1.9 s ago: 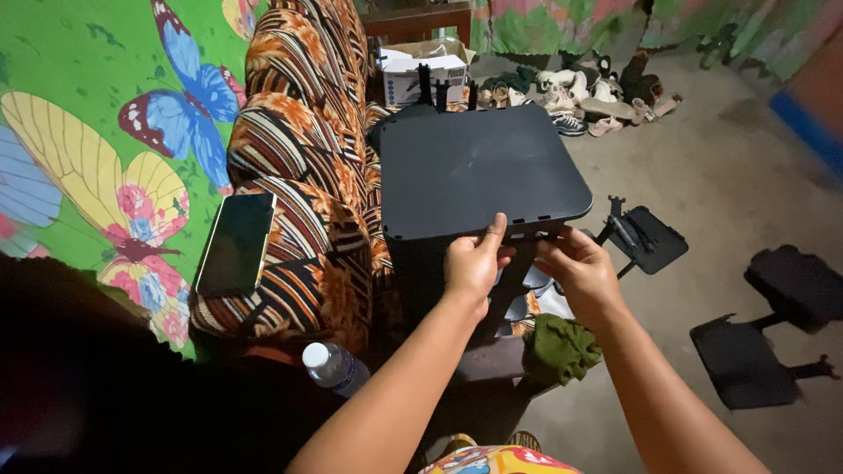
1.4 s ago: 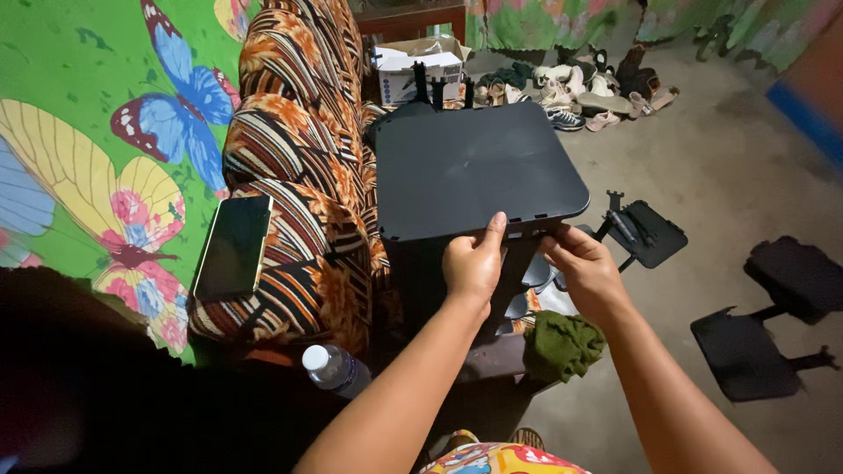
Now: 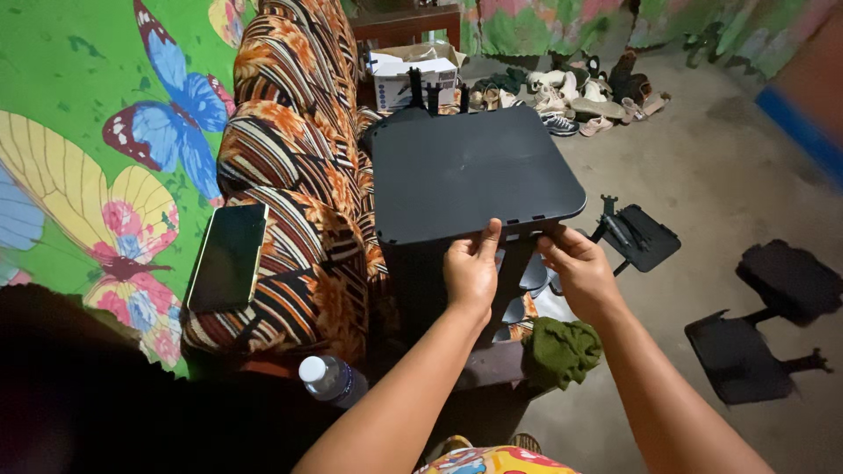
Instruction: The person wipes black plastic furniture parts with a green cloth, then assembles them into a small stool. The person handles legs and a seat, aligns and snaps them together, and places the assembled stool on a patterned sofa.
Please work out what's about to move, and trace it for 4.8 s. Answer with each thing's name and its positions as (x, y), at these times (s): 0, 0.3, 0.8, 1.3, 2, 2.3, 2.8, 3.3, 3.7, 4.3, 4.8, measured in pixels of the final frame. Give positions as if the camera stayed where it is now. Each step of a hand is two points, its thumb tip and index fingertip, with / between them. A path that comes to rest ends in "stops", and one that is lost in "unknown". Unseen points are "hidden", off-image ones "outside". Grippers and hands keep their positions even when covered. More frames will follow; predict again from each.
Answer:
black plastic stool seat with legs: (476, 174) (477, 171) (477, 176) (480, 184) (475, 187) (487, 182) (512, 181) (517, 184) (519, 192) (511, 193) (509, 186)
left hand: (496, 219)/(499, 255) (502, 218)/(503, 251) (504, 222)/(504, 259) (509, 238)/(499, 261) (405, 184)/(379, 174) (432, 198)/(407, 176) (478, 186)/(444, 168) (444, 147)/(435, 131) (454, 150)/(458, 138) (454, 153)/(457, 140) (440, 131)/(453, 131)
right hand: (544, 240)/(536, 230) (546, 240)/(539, 229) (550, 239)/(537, 234) (561, 226)/(554, 234) (560, 231)/(562, 227) (555, 186)/(590, 148) (448, 123)/(467, 93) (443, 125)/(459, 119) (438, 127)/(456, 124) (436, 131)/(448, 127) (454, 120)/(456, 109)

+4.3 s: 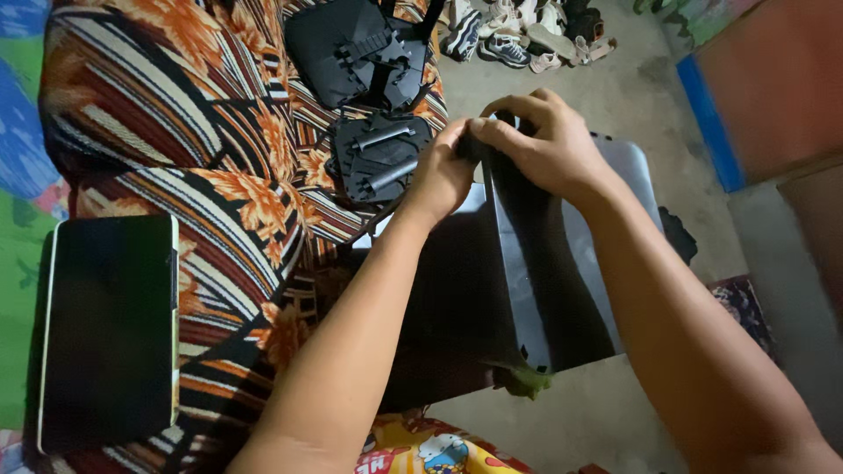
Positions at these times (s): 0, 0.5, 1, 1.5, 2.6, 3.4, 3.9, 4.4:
black plastic stool seat with legs: (569, 246) (574, 242) (540, 241) (538, 266) (524, 283) (520, 291) (504, 259) (539, 268)
left hand: (481, 147)/(490, 127) (483, 123)/(494, 119) (504, 109)/(484, 109) (568, 147)/(537, 130) (584, 169)/(562, 154) (583, 176)/(558, 165) (696, 185)/(592, 119) (704, 205)/(622, 108)
right hand: (482, 126)/(492, 113) (515, 114)/(511, 84) (626, 132)/(608, 133) (652, 120)/(608, 141) (582, 195)/(562, 203) (599, 183)/(577, 189) (585, 161)/(567, 162) (591, 172)/(587, 154)

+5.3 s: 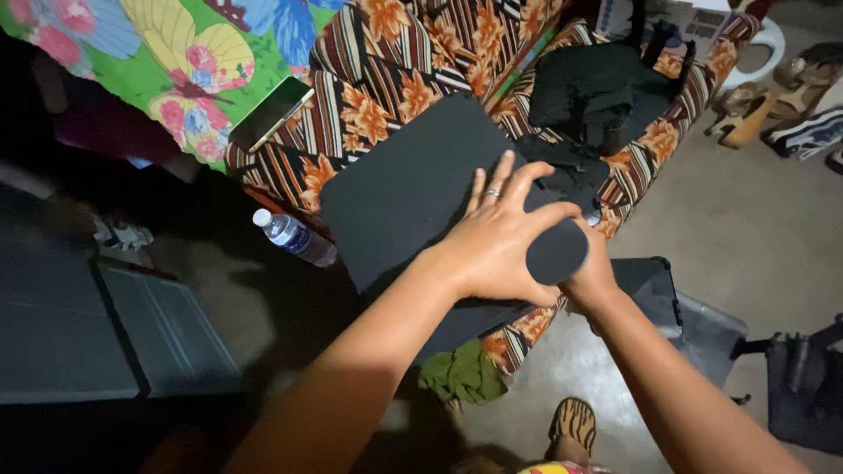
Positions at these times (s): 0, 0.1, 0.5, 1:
black plastic stool seat with legs: (445, 226) (451, 223) (472, 221) (456, 190)
left hand: (545, 301)/(575, 217) (541, 309)/(583, 227) (564, 315)/(611, 237) (528, 268)/(567, 199)
right hand: (540, 248)/(543, 228) (547, 261)/(553, 236) (568, 258)/(577, 236) (551, 239)/(561, 205)

